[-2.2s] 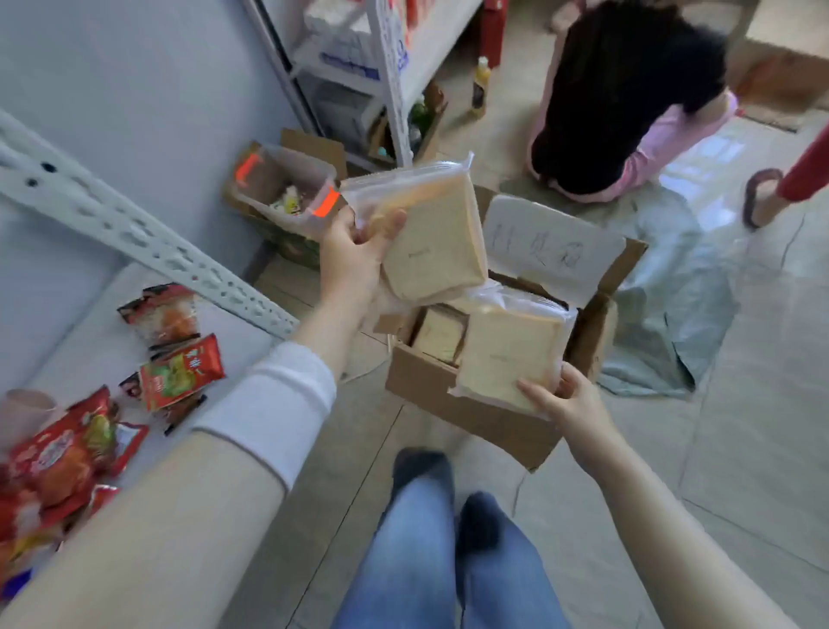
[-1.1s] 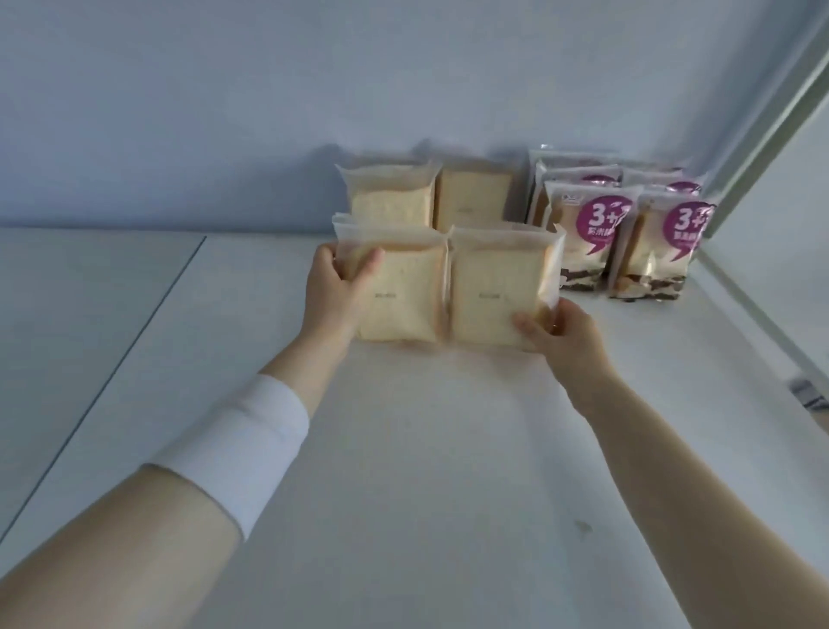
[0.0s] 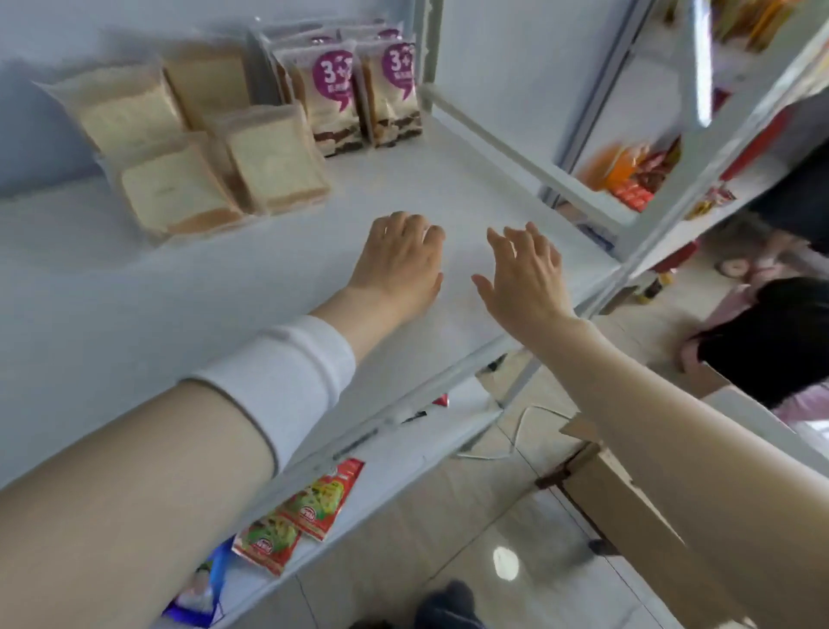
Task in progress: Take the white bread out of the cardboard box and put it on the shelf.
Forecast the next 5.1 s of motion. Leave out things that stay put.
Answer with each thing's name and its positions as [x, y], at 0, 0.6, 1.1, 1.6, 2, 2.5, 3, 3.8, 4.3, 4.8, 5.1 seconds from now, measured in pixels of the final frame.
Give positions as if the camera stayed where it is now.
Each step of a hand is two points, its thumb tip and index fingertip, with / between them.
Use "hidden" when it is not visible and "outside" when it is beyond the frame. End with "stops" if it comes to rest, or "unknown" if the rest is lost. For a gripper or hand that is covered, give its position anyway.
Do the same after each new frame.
bagged white bread: hidden [675, 475] [675, 475] [684, 480] [693, 472] [692, 461] [507, 326] [167, 197] [152, 207] stops
bagged white bread: hidden [657, 500] [657, 500] [665, 505] [692, 513] [763, 551] [623, 317] [280, 184] [270, 160] stops
left hand: [440, 264]/[434, 227] [790, 471]/[775, 444] [700, 477]/[679, 461] [682, 478]/[657, 453] [694, 469]/[677, 456] [676, 442]/[644, 432] [438, 301]/[419, 298] [147, 206]/[116, 214] [194, 219]/[92, 163] [683, 350]/[677, 299] [766, 449]/[763, 407]
right hand: [473, 270]/[493, 222] outside [690, 513]/[699, 527] [654, 503]/[656, 517] [692, 525]/[689, 532] [761, 572]/[764, 580] [634, 345]/[629, 336] [290, 202]/[316, 176] [347, 225]/[373, 174] [713, 369]/[730, 315] outside

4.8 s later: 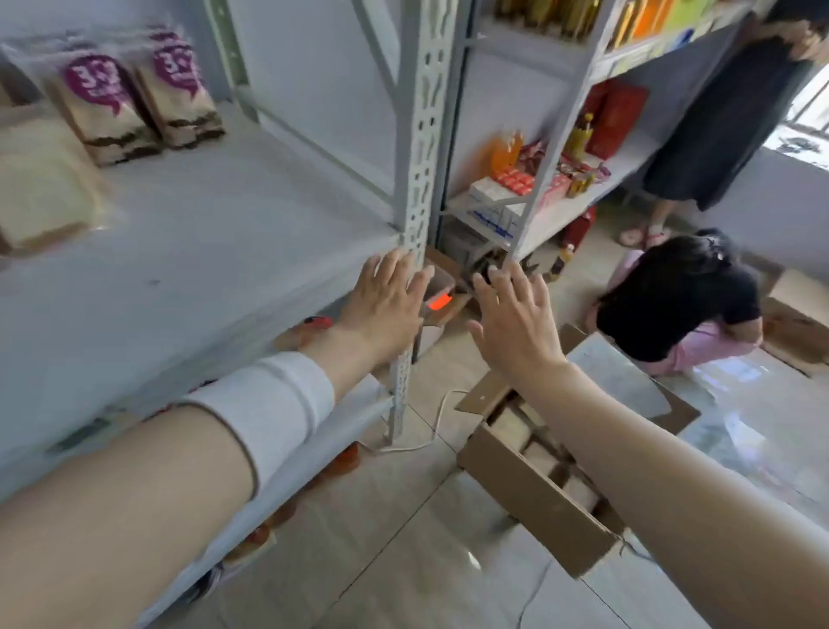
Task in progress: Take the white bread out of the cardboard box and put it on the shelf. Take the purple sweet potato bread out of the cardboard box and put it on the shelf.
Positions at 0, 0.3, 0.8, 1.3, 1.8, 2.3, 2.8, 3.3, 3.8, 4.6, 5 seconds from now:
bagged white bread: [538, 402] [538, 402] [538, 402] [539, 395] [540, 388] [447, 299] outside outside stops
bagged white bread: [535, 410] [535, 410] [535, 410] [522, 431] [576, 443] [545, 398] [190, 359] [24, 209] [18, 202] stops
left hand: [427, 303]/[425, 257] [569, 388]/[568, 351] [549, 406]/[537, 391] [523, 414]/[519, 410] [536, 382]/[527, 373] [432, 298]/[419, 291] outside outside outside [568, 415]/[575, 386] [613, 417]/[618, 398]
right hand: [466, 318]/[477, 266] [642, 419]/[653, 389] [545, 463]/[560, 462] [512, 435]/[520, 448] [572, 457]/[574, 459] [552, 412]/[544, 402] [206, 381]/[212, 364] [55, 223]/[72, 207] [58, 235]/[102, 182] [628, 466]/[641, 427] [633, 497]/[651, 479]

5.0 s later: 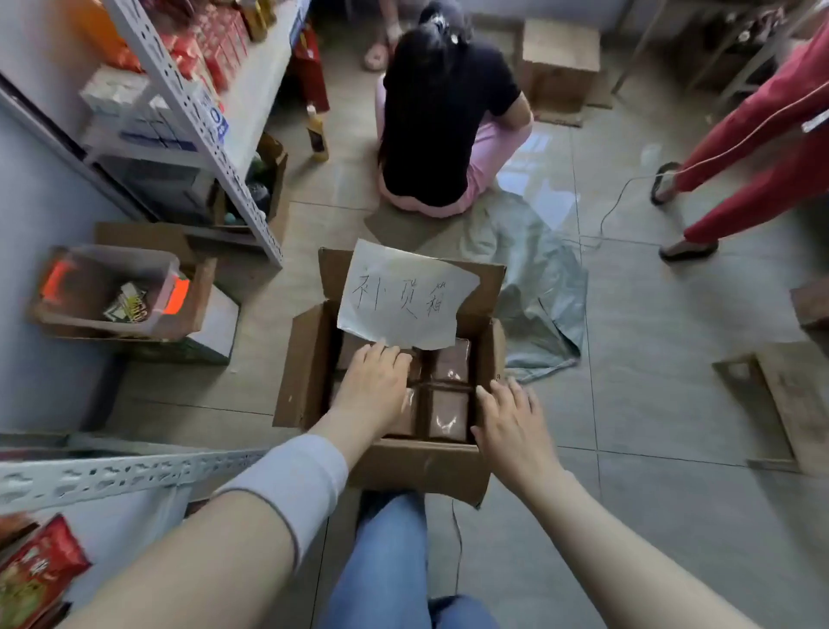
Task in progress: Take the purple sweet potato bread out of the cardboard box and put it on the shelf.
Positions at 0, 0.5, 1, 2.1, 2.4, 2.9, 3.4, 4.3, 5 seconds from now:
bagged purple sweet potato bread: [448, 414] [448, 414] [449, 413] outside hidden hidden hidden hidden hidden
left hand: [412, 379]/[408, 343] [408, 343]/[408, 335] [412, 352]/[376, 337] unknown
right hand: [478, 454]/[487, 411] [447, 408]/[466, 401] [444, 416]/[473, 408] outside unknown

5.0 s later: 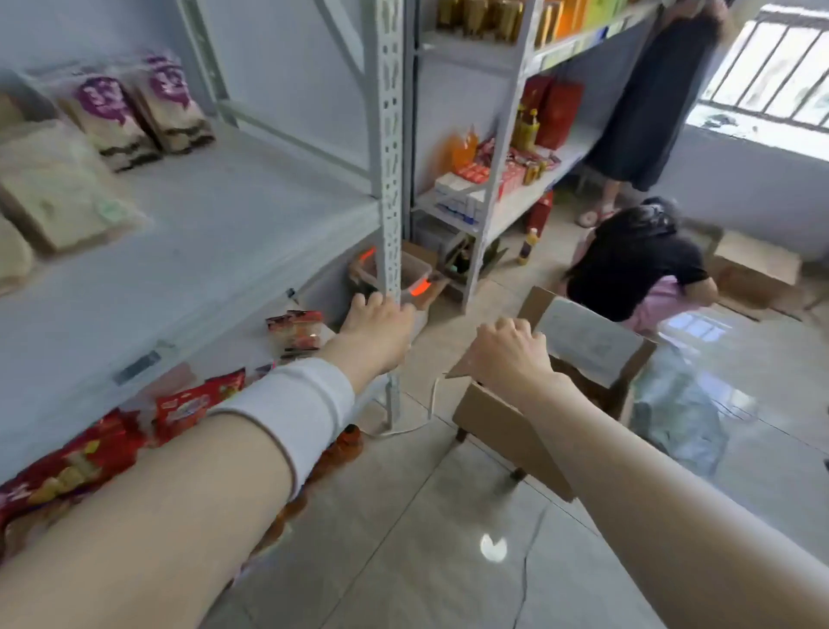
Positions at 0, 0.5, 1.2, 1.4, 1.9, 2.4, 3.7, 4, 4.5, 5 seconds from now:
bagged purple sweet potato bread: [532, 413] [532, 413] [530, 422] [530, 417] [524, 360] [287, 243] outside outside outside outside
bagged purple sweet potato bread: [581, 409] [581, 409] [581, 407] [576, 403] [575, 380] [420, 259] outside outside outside outside
left hand: [406, 335]/[403, 309] [558, 379]/[548, 367] [538, 415]/[515, 397] [540, 407]/[519, 398] [520, 350]/[517, 347] [271, 228]/[259, 216] outside outside outside [108, 346]/[120, 315]
right hand: [477, 353]/[483, 330] [611, 407]/[618, 403] [569, 413]/[600, 422] [569, 408]/[593, 423] [571, 386]/[574, 394] [431, 273]/[417, 287] outside outside outside [196, 348]/[201, 312]

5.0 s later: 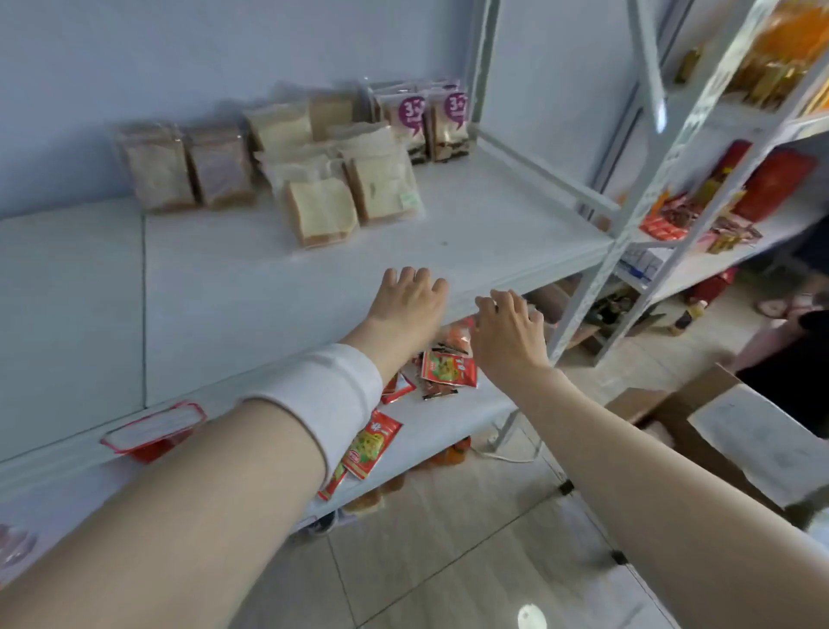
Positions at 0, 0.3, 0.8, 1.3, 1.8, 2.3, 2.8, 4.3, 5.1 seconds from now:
bagged purple sweet potato bread: [656, 440] [656, 440] [656, 440] [659, 441] [664, 445] [679, 413] [522, 245] [151, 182] hidden
bagged purple sweet potato bread: [640, 461] [640, 461] [640, 461] [633, 467] [649, 479] [724, 475] [580, 302] [214, 182] hidden
left hand: [427, 303]/[434, 282] [662, 408]/[668, 389] [708, 421]/[704, 411] [654, 444]/[650, 422] [673, 448]/[650, 431] [683, 403]/[668, 401] [511, 217]/[507, 227] [150, 174]/[98, 162] [679, 312]/[676, 290]
right hand: [476, 324]/[481, 296] [748, 461]/[746, 434] [772, 492]/[774, 486] [632, 467]/[637, 482] [651, 478]/[653, 493] [728, 479]/[722, 487] [587, 319]/[583, 320] [228, 203]/[237, 163] [736, 353]/[746, 334]

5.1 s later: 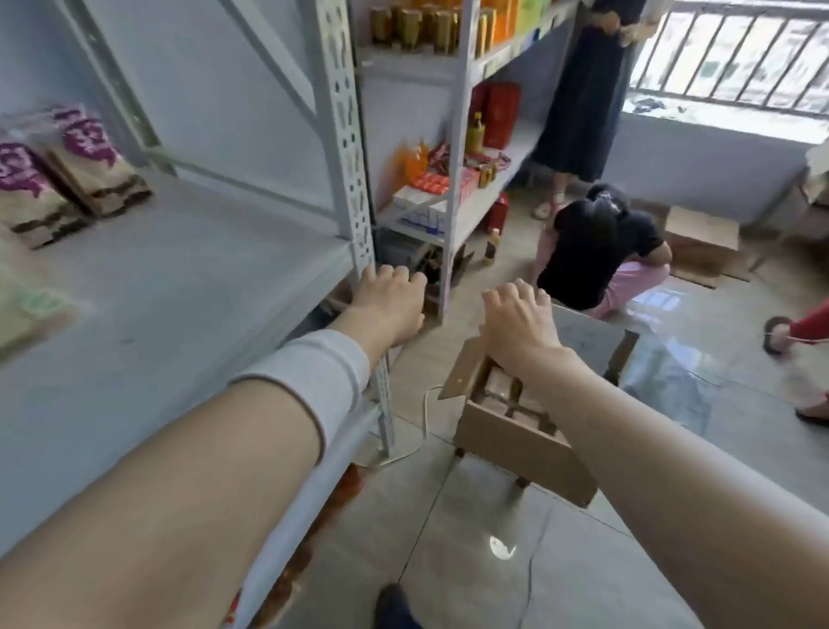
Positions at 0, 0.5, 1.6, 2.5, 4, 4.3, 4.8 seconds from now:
bagged purple sweet potato bread: [567, 411] [567, 411] [572, 417] [491, 326] outside outside outside
bagged purple sweet potato bread: [564, 446] [564, 446] [558, 446] [563, 368] outside outside outside
left hand: [423, 305]/[414, 280] [550, 360]/[542, 348] [570, 407]/[556, 400] [475, 320]/[470, 317] outside outside [42, 350]/[50, 307]
right hand: [485, 323]/[488, 297] [620, 392]/[623, 387] [554, 452]/[574, 464] [566, 376]/[564, 379] outside outside [136, 343]/[144, 304]

